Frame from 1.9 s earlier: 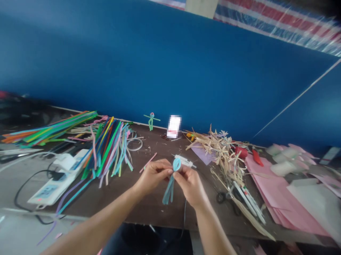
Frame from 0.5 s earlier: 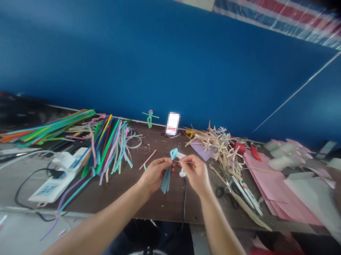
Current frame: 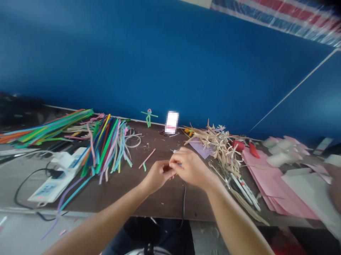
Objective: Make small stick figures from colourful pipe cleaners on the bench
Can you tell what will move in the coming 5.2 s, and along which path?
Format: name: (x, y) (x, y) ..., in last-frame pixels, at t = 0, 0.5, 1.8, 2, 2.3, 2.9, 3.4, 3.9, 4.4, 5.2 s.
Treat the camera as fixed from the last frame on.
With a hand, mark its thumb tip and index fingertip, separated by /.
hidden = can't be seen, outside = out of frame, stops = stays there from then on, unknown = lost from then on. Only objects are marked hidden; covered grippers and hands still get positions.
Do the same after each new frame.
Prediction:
light blue looped pipe cleaner bundle: (168, 168) (167, 168) (169, 166) (169, 167) (170, 167) (172, 171) stops
left hand: (176, 171)/(174, 175) (171, 160)/(168, 164) (174, 158)/(172, 158) (174, 161)/(171, 160) (175, 161)/(172, 160) (177, 164)/(177, 163) (176, 165)/(175, 163) (176, 164)/(176, 163) (179, 167)/(176, 163) (172, 161)/(172, 164)
right hand: (174, 163)/(173, 169) (177, 158)/(180, 163) (177, 161)/(175, 161) (176, 162)/(175, 167) (179, 160)/(178, 158) (181, 161)/(174, 153) (181, 161)/(172, 156) (179, 161)/(174, 152) (179, 162)/(176, 161) (180, 163)/(174, 158)

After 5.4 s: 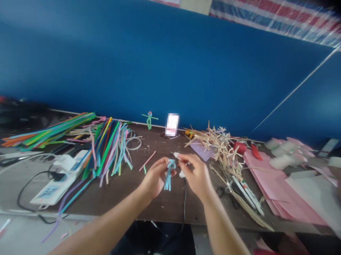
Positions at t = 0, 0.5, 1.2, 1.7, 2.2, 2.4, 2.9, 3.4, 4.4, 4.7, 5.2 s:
light blue looped pipe cleaner bundle: (169, 174) (171, 172) (170, 170) (168, 169) (167, 172) (164, 171) (165, 175) (162, 168) (166, 175) (164, 175) (162, 176)
left hand: (171, 162)/(171, 165) (173, 167)/(170, 166) (171, 168)/(170, 166) (170, 166)/(169, 166) (165, 160)/(170, 160) (164, 159)/(167, 158) (171, 168)/(172, 168) (165, 162)/(164, 160) (171, 168)/(169, 171) (170, 168)/(167, 170) (167, 167)/(163, 168)
right hand: (183, 162)/(178, 155) (176, 164)/(172, 165) (173, 166)/(173, 174) (172, 163)/(171, 173) (180, 159)/(178, 159) (181, 163)/(180, 160) (177, 166)/(173, 169) (170, 168)/(170, 171) (176, 170)/(174, 168) (173, 171)/(169, 170) (171, 168)/(166, 170)

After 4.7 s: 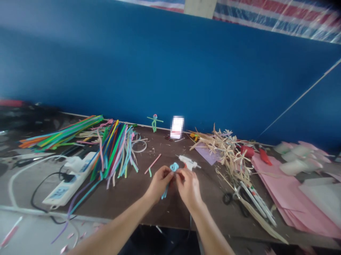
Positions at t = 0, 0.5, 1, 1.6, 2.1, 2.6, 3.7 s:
light blue looped pipe cleaner bundle: (169, 179) (168, 180) (169, 180) (169, 178) (170, 183) (170, 184) (164, 176)
left hand: (175, 172)/(173, 174) (173, 171)/(168, 172) (174, 172)/(172, 171) (174, 172)/(175, 170) (175, 177)/(174, 177) (177, 178)/(176, 175) (170, 168)/(168, 166)
right hand: (178, 175)/(174, 174) (176, 172)/(172, 174) (177, 173)/(175, 171) (177, 172)/(175, 163) (172, 174)/(170, 168) (172, 173)/(171, 171) (179, 167)/(181, 162)

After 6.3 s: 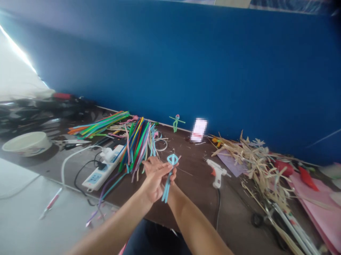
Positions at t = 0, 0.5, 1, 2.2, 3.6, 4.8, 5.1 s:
light blue looped pipe cleaner bundle: (169, 177) (162, 173) (148, 161) (187, 187) (186, 190) (184, 196) (185, 200)
green pipe cleaner: hidden hidden (159, 155) (240, 210) (239, 214) (245, 209) (237, 180)
left hand: (173, 166)/(176, 164) (167, 162)/(170, 161) (151, 152)/(152, 150) (195, 178)/(195, 176) (194, 181)/(193, 183) (192, 192)/(191, 193) (190, 199)/(192, 202)

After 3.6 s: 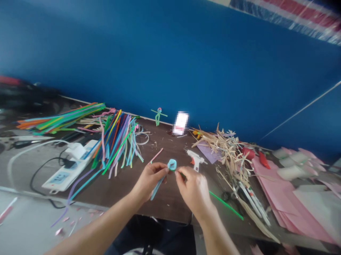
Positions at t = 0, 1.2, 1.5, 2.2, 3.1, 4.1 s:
light blue looped pipe cleaner bundle: (164, 178) (161, 183) (163, 187) (164, 174) (163, 185) (166, 175)
green pipe cleaner: (209, 192) (213, 187) (209, 164) (212, 184) (215, 184) (174, 174)
left hand: (171, 169)/(171, 171) (169, 178)/(168, 180) (168, 186)/(170, 189) (168, 168)/(169, 171) (172, 182)/(170, 183) (170, 169)/(171, 170)
right hand: (179, 173)/(176, 175) (182, 178)/(178, 179) (182, 175)/(179, 179) (177, 176)/(174, 181) (183, 173)/(180, 175) (180, 180)/(174, 178)

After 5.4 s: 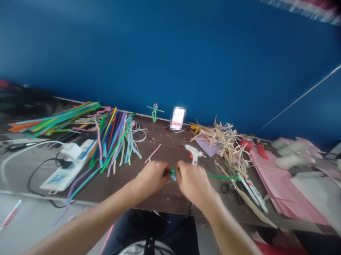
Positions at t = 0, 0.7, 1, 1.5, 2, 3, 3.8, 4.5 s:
light blue looped pipe cleaner bundle: (169, 174) (165, 163) (164, 162) (164, 169) (163, 173) (165, 178) (164, 178) (165, 170)
green pipe cleaner: (208, 176) (171, 163) (171, 162) (173, 169) (177, 171) (189, 188) (189, 189) (176, 164)
left hand: (166, 174)/(169, 174) (166, 161)/(168, 161) (166, 161)/(168, 161) (168, 162)/(169, 164) (170, 165)/(169, 167) (172, 170)/(173, 170) (172, 165)/(173, 170) (175, 159)/(173, 165)
right hand: (180, 171)/(179, 172) (174, 179)/(169, 165) (176, 177)/(170, 165) (177, 176)/(174, 173) (178, 173)/(176, 168) (180, 172)/(176, 167) (180, 172)/(176, 166) (179, 168)/(175, 156)

